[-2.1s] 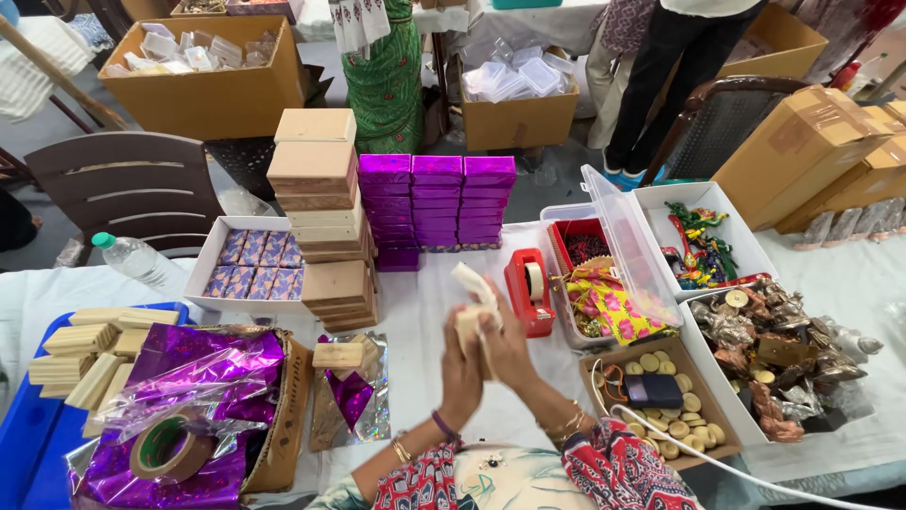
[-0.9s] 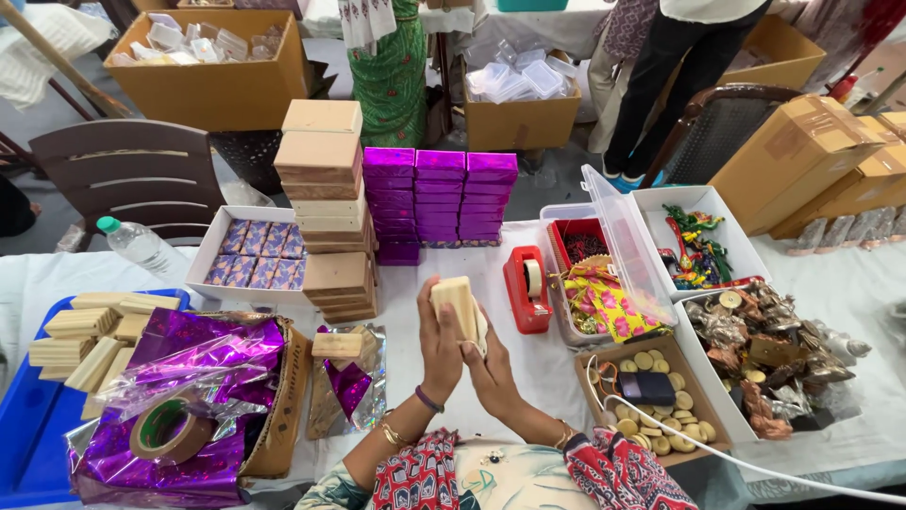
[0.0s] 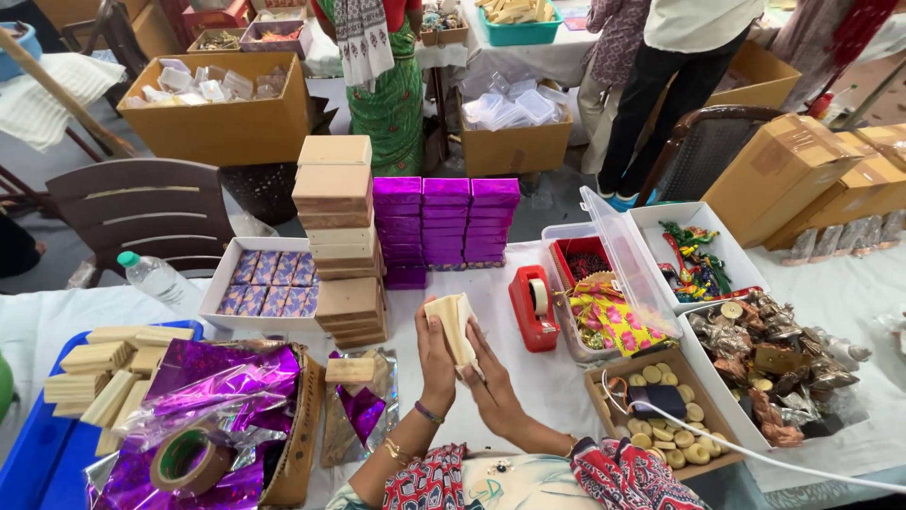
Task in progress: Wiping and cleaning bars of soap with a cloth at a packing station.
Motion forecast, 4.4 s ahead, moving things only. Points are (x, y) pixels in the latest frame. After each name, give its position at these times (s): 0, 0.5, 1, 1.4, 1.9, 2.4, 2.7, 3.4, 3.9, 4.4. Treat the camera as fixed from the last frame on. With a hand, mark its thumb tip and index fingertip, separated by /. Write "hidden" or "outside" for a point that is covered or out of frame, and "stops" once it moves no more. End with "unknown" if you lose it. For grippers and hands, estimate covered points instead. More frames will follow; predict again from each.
cream soap bar stack: (452, 327) (454, 351) (441, 345) (427, 323) (445, 339) (457, 356) (446, 322) (453, 341) (449, 345) (454, 362)
white wiping cloth: (469, 329) (443, 313) (447, 306) (440, 315) (448, 302) (445, 299) (425, 327) (459, 290) (459, 285) (449, 293)
left hand: (429, 317)/(437, 297) (442, 326)/(460, 317) (430, 330)/(442, 312) (413, 315)/(427, 299) (433, 327)/(448, 311) (440, 339)/(458, 343) (421, 332)/(449, 330) (439, 331)/(456, 325) (434, 328)/(457, 325) (438, 333)/(460, 341)
right hand: (464, 365)/(471, 323) (450, 349)/(436, 325) (442, 332)/(446, 297) (431, 343)/(448, 299) (438, 326)/(431, 306) (444, 328)/(432, 311) (428, 369)/(412, 349) (461, 305)/(468, 276) (454, 315)/(459, 282) (444, 329)/(430, 309)

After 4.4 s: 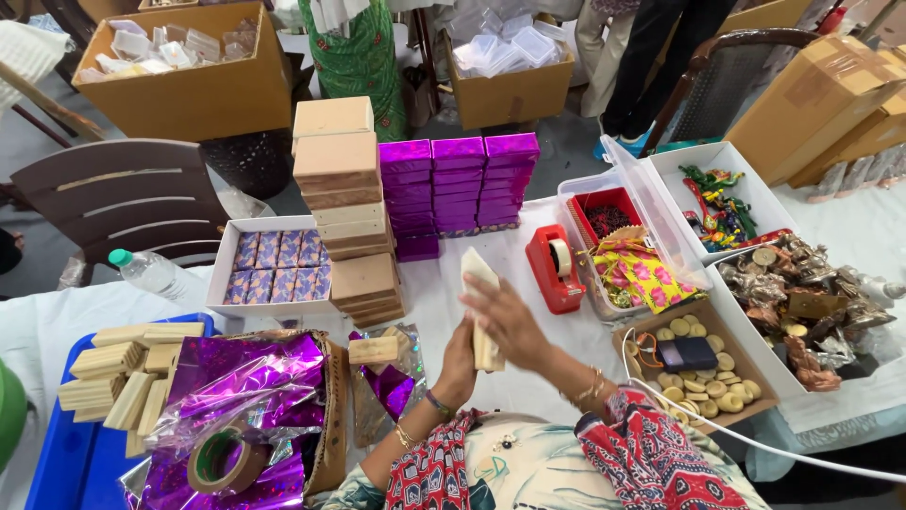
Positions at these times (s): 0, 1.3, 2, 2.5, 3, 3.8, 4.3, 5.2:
cream soap bar stack: (486, 344) (465, 308) (508, 349) (513, 357) (496, 317) (474, 295) (467, 297) (477, 321)
white wiping cloth: (480, 278) (457, 317) (511, 308) (517, 316) (506, 288) (489, 297) (482, 288) (483, 304)
left hand: (466, 316)/(488, 321) (459, 339)/(454, 320) (657, 418)/(695, 386) outside/(686, 505) (499, 303)/(480, 269) (462, 297)/(465, 282) (461, 291)/(470, 281) (796, 449)/(826, 437)
right hand: (479, 317)/(461, 296) (471, 351)/(454, 329) (503, 297)/(501, 306) (518, 307)/(514, 315) (516, 306)/(510, 274) (485, 310)/(472, 295) (482, 302)/(477, 272) (485, 319)/(471, 307)

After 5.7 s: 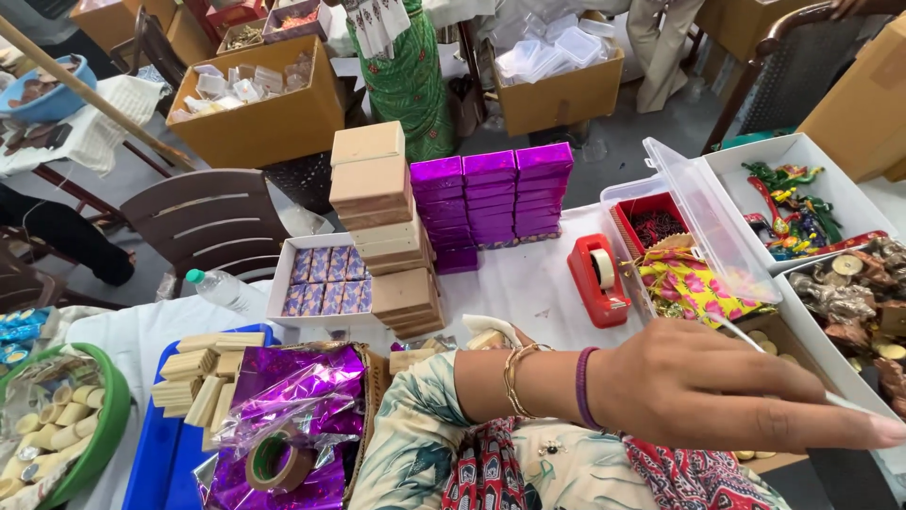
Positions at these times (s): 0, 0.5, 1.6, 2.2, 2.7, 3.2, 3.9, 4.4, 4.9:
cream soap bar stack: (486, 341) (523, 304) (468, 302) (482, 307) (491, 318) (479, 302) (476, 307) stops
white wiping cloth: (491, 326) (536, 280) (486, 305) (497, 306) (496, 298) (497, 313) (505, 324) (511, 338) (512, 332)
left hand: (772, 412)/(861, 425) (545, 313)/(524, 266) (447, 297)/(462, 287) (459, 305)/(470, 293) (473, 307)/(483, 296) (458, 303)/(472, 290) (474, 315)/(471, 299) (459, 310)/(473, 298) (454, 307)/(469, 296)
right hand: (506, 328)/(493, 310) (539, 300)/(525, 283) (484, 321)/(481, 298) (491, 309)/(486, 305) (495, 298)/(491, 294) (492, 313)/(489, 301) (499, 326)/(494, 312) (506, 339)/(505, 308) (506, 336)/(501, 317)

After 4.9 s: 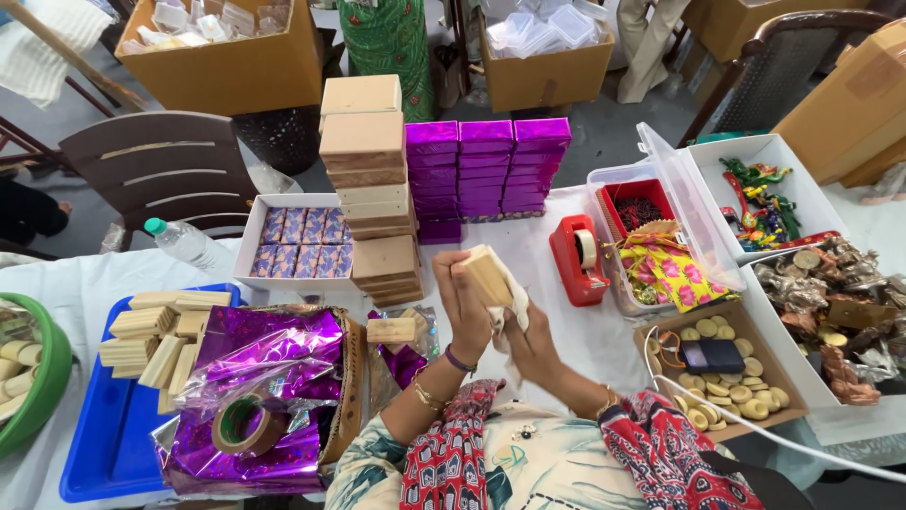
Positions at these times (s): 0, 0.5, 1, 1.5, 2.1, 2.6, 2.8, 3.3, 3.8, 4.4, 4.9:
cream soap bar stack: (484, 278) (487, 298) (480, 286) (478, 297) (470, 282) (495, 325) (468, 306) (473, 297) (506, 327) (492, 290) (503, 300)
white wiping cloth: (511, 303) (501, 298) (505, 293) (493, 297) (501, 298) (491, 283) (470, 282) (486, 302) (510, 294) (495, 241) (509, 257)
left hand: (461, 273)/(475, 263) (472, 296)/(481, 290) (471, 288)/(477, 280) (468, 286)/(478, 279) (440, 270)/(444, 250) (465, 281)/(487, 269) (449, 272)/(466, 257) (451, 281)/(456, 253) (496, 301)/(517, 301) (489, 297)/(490, 269) (494, 298)/(504, 285)
right hand: (506, 306)/(500, 288) (500, 313)/(492, 294) (502, 324)/(493, 309) (498, 332)/(509, 292) (506, 310)/(501, 285) (498, 284)/(492, 256) (479, 323)/(462, 292) (491, 315)/(493, 272) (519, 269)/(512, 281) (502, 278)/(504, 239) (518, 274)/(511, 249)

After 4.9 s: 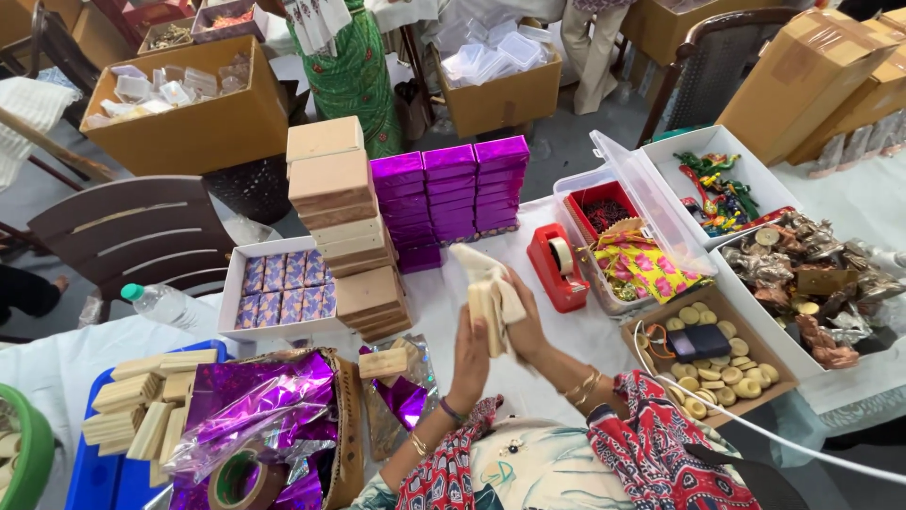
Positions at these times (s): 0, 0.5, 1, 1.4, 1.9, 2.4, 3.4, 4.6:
cream soap bar stack: (486, 316) (448, 302) (453, 303) (457, 293) (453, 287) (460, 290) (448, 297) (472, 283)
white wiping cloth: (487, 273) (468, 310) (474, 342) (477, 322) (478, 335) (483, 339) (477, 336) (489, 279)
left hand: (476, 315)/(485, 301) (443, 301)/(445, 284) (445, 301)/(450, 287) (449, 291)/(455, 277) (445, 281)/(449, 268) (452, 284)/(454, 270) (438, 298)/(442, 280) (472, 307)/(448, 270)
right hand: (497, 289)/(488, 265) (475, 322)/(477, 282) (476, 327)/(473, 292) (483, 318)/(483, 279) (481, 318)/(479, 283) (487, 323)/(484, 285) (480, 327)/(479, 290) (486, 302)/(499, 257)

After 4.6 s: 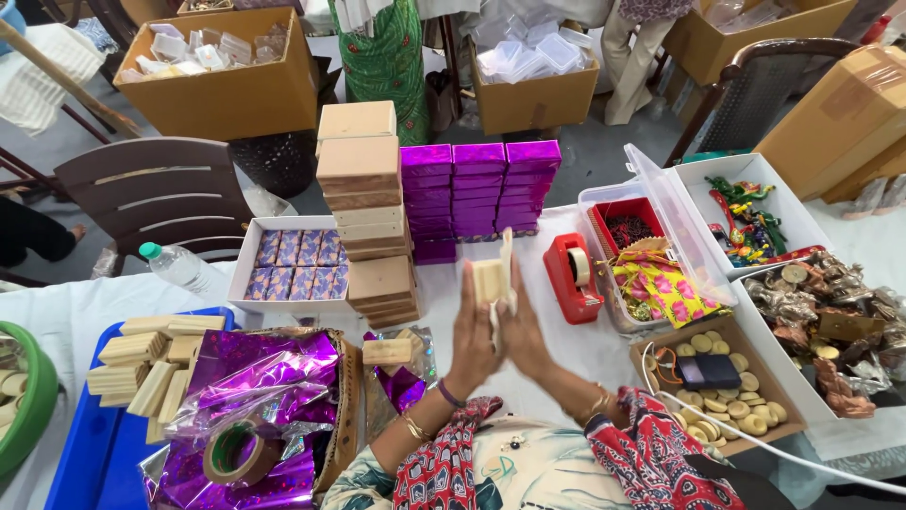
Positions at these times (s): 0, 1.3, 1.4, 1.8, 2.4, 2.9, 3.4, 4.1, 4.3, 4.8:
cream soap bar stack: (488, 282) (468, 295) (482, 295) (474, 298) (495, 329) (506, 331) (513, 337) (467, 288) (475, 290) (483, 284)
white wiping cloth: (505, 279) (495, 294) (502, 266) (488, 298) (494, 263) (501, 253) (518, 248) (488, 308) (502, 315) (500, 321)
left hand: (486, 306)/(465, 266) (454, 290)/(464, 267) (466, 301)/(475, 277) (457, 293)/(468, 273) (477, 307)/(484, 290) (482, 306)/(492, 290) (494, 309)/(504, 294) (452, 280)/(463, 265) (468, 294)/(459, 279) (487, 297)/(474, 269)
right hand: (500, 302)/(517, 258) (486, 325)/(498, 280) (491, 316)/(501, 270) (485, 322)/(500, 277) (494, 296)/(500, 255) (502, 287)/(508, 247) (517, 276)/(526, 240) (485, 320)/(497, 279) (504, 293)/(497, 276) (508, 304)/(514, 274)

